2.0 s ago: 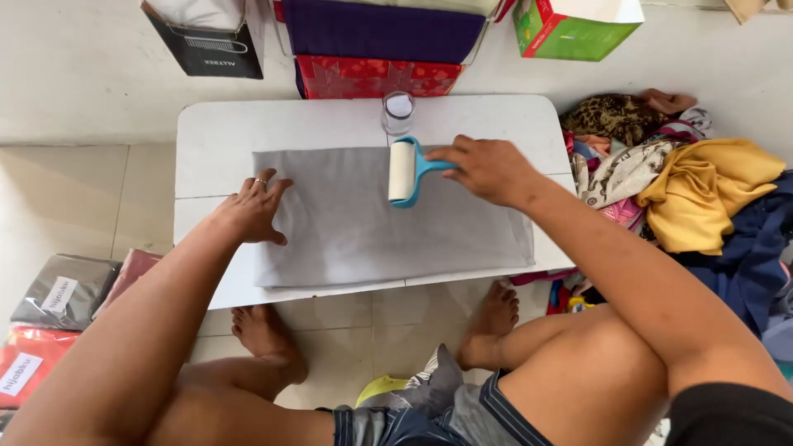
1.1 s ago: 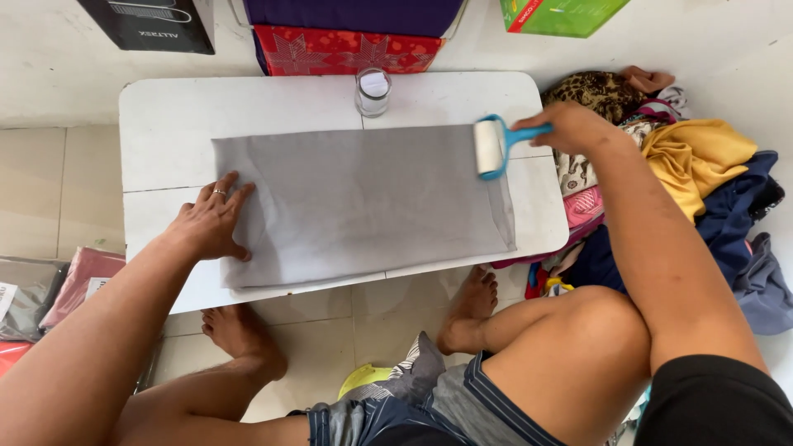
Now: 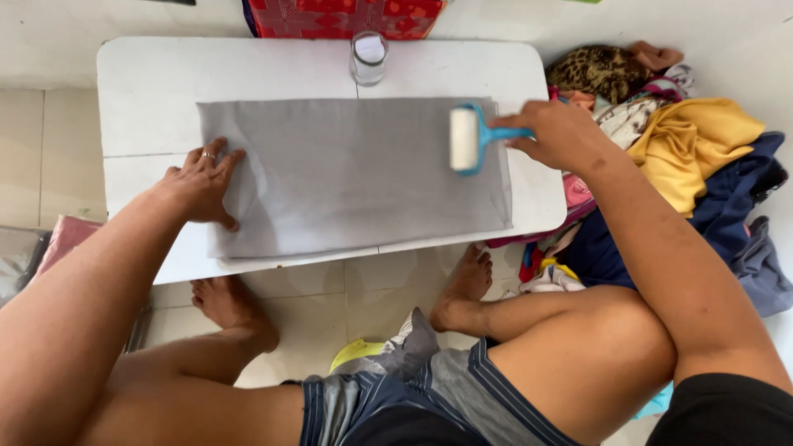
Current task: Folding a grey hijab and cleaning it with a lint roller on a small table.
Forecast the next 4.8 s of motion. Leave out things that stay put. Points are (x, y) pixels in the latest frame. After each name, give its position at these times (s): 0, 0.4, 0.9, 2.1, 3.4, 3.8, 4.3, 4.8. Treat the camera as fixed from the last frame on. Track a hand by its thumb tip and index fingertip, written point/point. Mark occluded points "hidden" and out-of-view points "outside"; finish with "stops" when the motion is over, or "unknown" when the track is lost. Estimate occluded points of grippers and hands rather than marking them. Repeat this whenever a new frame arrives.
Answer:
grey hijab: (356, 176) (356, 176) (356, 176) (356, 176) (356, 176) (356, 176) (360, 170) (334, 171)
blue-handled lint roller: (478, 138) (389, 180) (501, 176) (494, 179) (252, 188) (424, 136) (387, 123) (387, 123)
left hand: (233, 227)/(238, 151) (234, 232)/(236, 154) (240, 239)/(237, 155) (227, 256)/(224, 162) (191, 151)/(191, 130) (241, 227)/(228, 229) (281, 256)/(270, 230) (264, 249)/(245, 213)
right hand: (506, 145)/(488, 127) (421, 191)/(408, 173) (539, 182)/(523, 165) (535, 193)/(509, 177) (292, 194)/(273, 171) (452, 159)/(447, 129) (253, 180)/(279, 147) (244, 104)/(230, 81)

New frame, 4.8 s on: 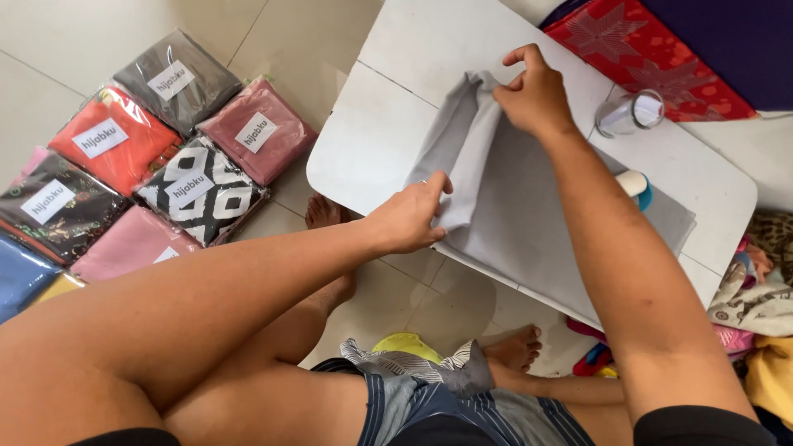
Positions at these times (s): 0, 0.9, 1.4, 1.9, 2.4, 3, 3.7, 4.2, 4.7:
blue-handled lint roller: (636, 190) (636, 190) (636, 190) (636, 190) (636, 190) (636, 190) (636, 190) (636, 190) (618, 226)
left hand: (439, 233)/(445, 190) (468, 237)/(454, 239) (414, 203)/(425, 200) (407, 225)/(402, 228) (408, 204)/(402, 217) (401, 222)/(392, 214) (385, 213)/(382, 200) (408, 245)/(434, 194) (427, 124)/(425, 86)
right hand: (505, 93)/(510, 65) (511, 91)/(503, 62) (476, 86)/(474, 59) (473, 120)/(432, 127) (459, 119)/(439, 120) (462, 117)/(452, 117) (466, 110)/(444, 89) (458, 153)/(486, 97) (613, 268)/(643, 247)

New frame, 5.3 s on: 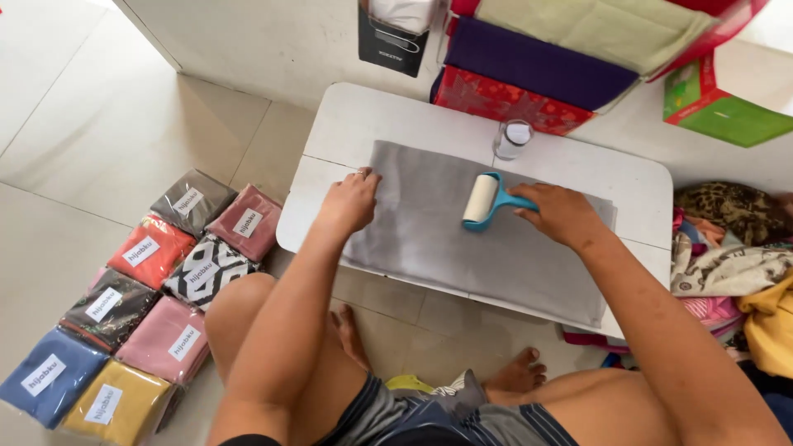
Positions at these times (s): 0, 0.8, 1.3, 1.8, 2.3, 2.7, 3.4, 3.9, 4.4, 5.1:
blue-handled lint roller: (493, 201) (441, 161) (396, 155) (615, 226) (476, 213) (382, 176) (608, 260) (424, 220) (447, 225) (620, 234)
left hand: (371, 202)/(375, 180) (357, 176)/(365, 158) (355, 194)/(362, 178) (389, 226)/(388, 189) (384, 183)/(388, 158) (353, 177)/(369, 137) (356, 192)/(372, 180) (378, 188)/(392, 167) (365, 226)/(376, 204) (353, 233)/(364, 208)
right hand: (519, 210)/(511, 195) (467, 174)/(456, 162) (421, 161)/(407, 147) (650, 232)/(635, 213) (502, 227)/(488, 207) (397, 189)/(384, 169) (648, 283)/(631, 263) (445, 235)/(433, 218) (472, 251)/(459, 227) (657, 265)/(642, 234)

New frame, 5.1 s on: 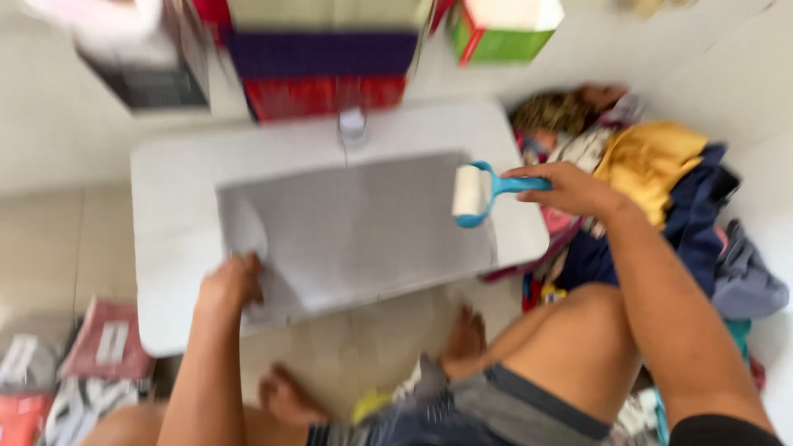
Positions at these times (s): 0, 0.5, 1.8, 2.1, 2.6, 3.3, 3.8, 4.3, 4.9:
grey hijab: (357, 238) (357, 238) (366, 247) (363, 237) (365, 240) (366, 233) (365, 225) (362, 228) (360, 218)
blue-handled lint roller: (484, 191) (524, 38) hidden hidden hidden hidden hidden hidden hidden
left hand: (254, 305)/(253, 272) (281, 278)/(278, 253) (265, 332)/(273, 325) (255, 313)/(262, 305) (245, 292)/(248, 292) (238, 229)/(243, 227) (239, 219)/(245, 215) (266, 222)/(275, 214) (297, 273)/(267, 234)
right hand: (528, 201)/(505, 179) (548, 45)/(565, 30) (459, 285)/(452, 279) (470, 261)/(463, 261) (483, 236)/(473, 240) (462, 193)/(458, 196) (462, 183)/(459, 184) (431, 205)/(435, 187) (437, 225)/(442, 182)

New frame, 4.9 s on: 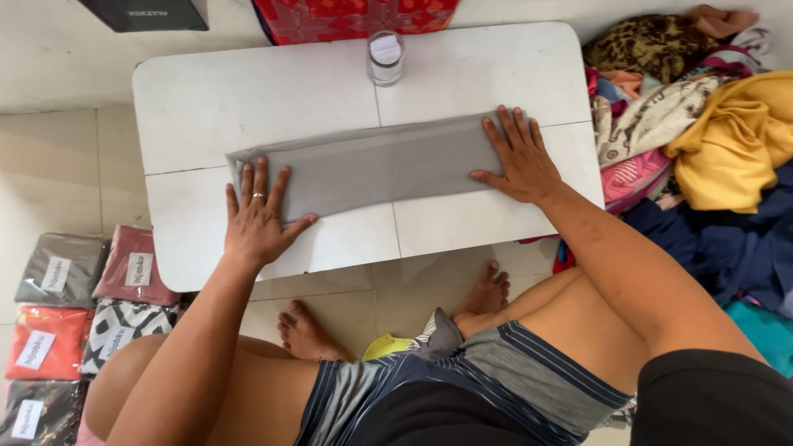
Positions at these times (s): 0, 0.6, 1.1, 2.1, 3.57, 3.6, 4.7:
blue-handled lint roller: hidden outside outside (524, 126) (552, 150) (551, 148) (285, 178)
left hand: (315, 216)/(284, 170) (290, 189)/(291, 168) (284, 194)/(279, 176) (281, 190)/(275, 164) (267, 179)/(253, 155) (266, 178)/(251, 155) (221, 150)/(224, 141)
right hand: (473, 174)/(486, 121) outside outside (560, 131)/(545, 109) (596, 160)/(574, 137) (597, 160)/(575, 137) (304, 178)/(295, 160)

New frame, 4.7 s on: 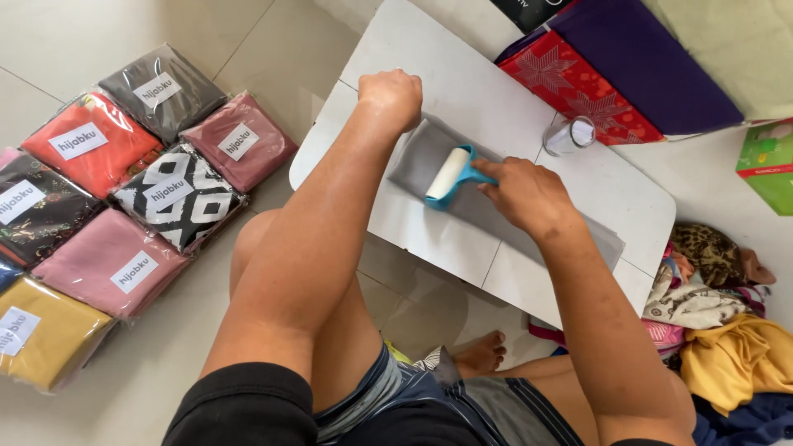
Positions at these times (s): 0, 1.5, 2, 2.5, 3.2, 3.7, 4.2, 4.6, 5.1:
blue-handled lint roller: (458, 175) (451, 137) (452, 155) (531, 199) (594, 229) (620, 247) (642, 248) (579, 253) (636, 283)
left hand: (399, 107)/(402, 101) (399, 112)/(400, 105) (445, 140)/(454, 117) (427, 170)/(429, 157) (426, 167)/(425, 141) (424, 170)/(422, 145) (423, 176)/(432, 160) (408, 167)/(415, 151) (408, 158)/(407, 146)
right hand: (484, 188)/(478, 167) (478, 153)/(463, 129) (480, 174)/(468, 145) (560, 222)/(549, 194) (616, 244)/(611, 223) (637, 262)/(638, 240) (662, 270)/(661, 245) (600, 272)/(596, 248) (663, 314)/(661, 289)

